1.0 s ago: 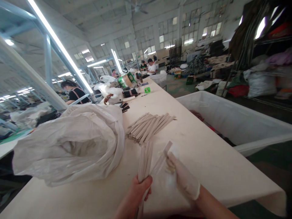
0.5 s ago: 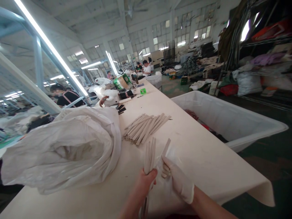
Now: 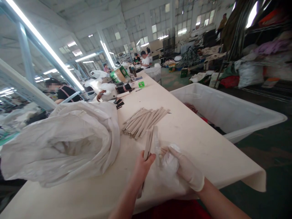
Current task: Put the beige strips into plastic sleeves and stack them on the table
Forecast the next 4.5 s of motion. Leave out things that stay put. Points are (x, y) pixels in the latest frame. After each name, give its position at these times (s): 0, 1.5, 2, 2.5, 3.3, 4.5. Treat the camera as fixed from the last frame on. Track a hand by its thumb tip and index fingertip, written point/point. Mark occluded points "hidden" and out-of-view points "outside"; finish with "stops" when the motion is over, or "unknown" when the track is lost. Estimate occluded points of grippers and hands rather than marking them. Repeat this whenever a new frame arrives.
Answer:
bunch of clear plastic sleeves: (169, 165) hidden (173, 161) (169, 170) (172, 171) (175, 157)
small bunch of beige strips: (146, 158) (150, 174) (145, 173) (150, 164) (156, 155) (155, 176)
beige strip: hidden (159, 164) (164, 155) (167, 149) hidden hidden
left hand: (155, 155)/(151, 157) (156, 176)/(155, 182) (158, 172)/(153, 176) (159, 164)/(156, 168) (164, 156)/(162, 158) (161, 169)/(166, 177)

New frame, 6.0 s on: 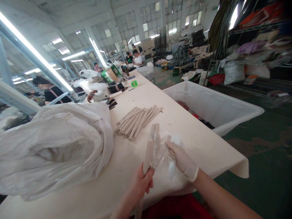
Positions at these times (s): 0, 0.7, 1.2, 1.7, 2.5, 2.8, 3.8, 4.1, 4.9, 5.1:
bunch of clear plastic sleeves: (172, 159) (174, 162) (168, 169) (171, 164) (172, 159) (172, 161) (164, 175) (165, 174) (167, 171) (173, 166)
small bunch of beige strips: (146, 170) (149, 149) (154, 155) (150, 170) (152, 168) (152, 169) (149, 165) (146, 162) (153, 153) (148, 146)
beige strip: (160, 155) (161, 140) hidden hidden hidden hidden hidden hidden hidden hidden
beige strip: hidden hidden hidden hidden (159, 166) (159, 166) (155, 163) (158, 157) (164, 143) (163, 141)
left hand: (155, 166)/(152, 171) (153, 144)/(153, 149) (161, 156)/(159, 160) (152, 164)/(159, 171) (157, 167)/(158, 174) (158, 169)/(158, 176) (156, 168)/(154, 176) (150, 168)/(148, 174) (155, 151)/(155, 158) (151, 145)/(152, 152)
right hand: (163, 147)/(159, 155) (170, 143)/(169, 141) (164, 149)/(161, 149) (170, 140)/(169, 148) (163, 147)/(161, 148) (162, 149)/(162, 150) (156, 160)/(156, 175) unknown

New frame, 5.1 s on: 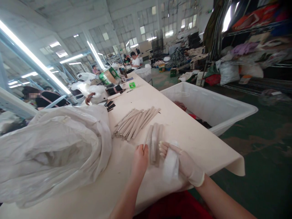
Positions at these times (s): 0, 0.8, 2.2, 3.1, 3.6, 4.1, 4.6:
bunch of clear plastic sleeves: (170, 165) (168, 168) (172, 157) (172, 160) (165, 165) hidden hidden
small bunch of beige strips: (145, 146) (145, 160) hidden hidden hidden hidden hidden
beige strip: hidden hidden (158, 160) (158, 142) stops
left hand: (148, 146)/(149, 152) (151, 158)/(155, 166) (151, 172)/(152, 173) (155, 149)/(157, 156) (158, 157)/(159, 160) (90, 167)/(95, 164) (121, 140)/(122, 137)
right hand: (167, 145)/(163, 142) (160, 149)/(160, 156) (159, 152)/(160, 157) (169, 142)/(163, 143) (164, 148)/(159, 150) unknown

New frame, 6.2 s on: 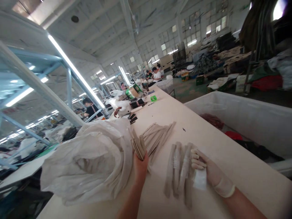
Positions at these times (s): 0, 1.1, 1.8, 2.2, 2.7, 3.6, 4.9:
bunch of clear plastic sleeves: (199, 175) hidden outside (192, 203) (196, 201) (202, 196) (207, 204)
thick bunch of beige strips: hidden (160, 198) (165, 188) (172, 188) (170, 186) (169, 207) (171, 173)
beige strip: hidden hidden (182, 188) (190, 176) (183, 171) hidden hidden

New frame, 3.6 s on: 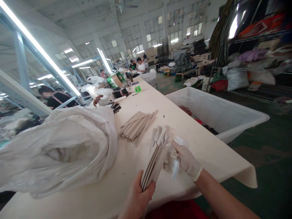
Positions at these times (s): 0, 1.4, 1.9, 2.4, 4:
bunch of clear plastic sleeves: (176, 158) (178, 162) (171, 169) (176, 157) (173, 165)
thick bunch of beige strips: (152, 170) (153, 148) (156, 154) (152, 169) (157, 160)
left hand: (153, 183)/(150, 184) (155, 153)/(154, 157) (162, 165)/(160, 165) (154, 175)/(154, 182) (160, 170)/(158, 166)
right hand: (170, 140)/(173, 149) (171, 144)/(172, 150) (168, 153)/(162, 152) (172, 139)/(169, 141) (166, 155)/(162, 155)

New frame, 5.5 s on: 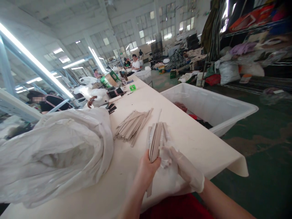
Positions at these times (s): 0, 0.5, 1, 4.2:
bunch of clear plastic sleeves: (170, 168) (176, 160) (176, 154) (173, 154)
thick bunch of beige strips: (154, 151) (152, 166) stops
left hand: (160, 159)/(157, 156) (152, 167)/(155, 178) (158, 173)/(161, 177) (158, 174)/(155, 176)
right hand: (167, 148)/(162, 153) (171, 138)/(173, 146) (171, 134)/(171, 136) (168, 135)/(163, 141)

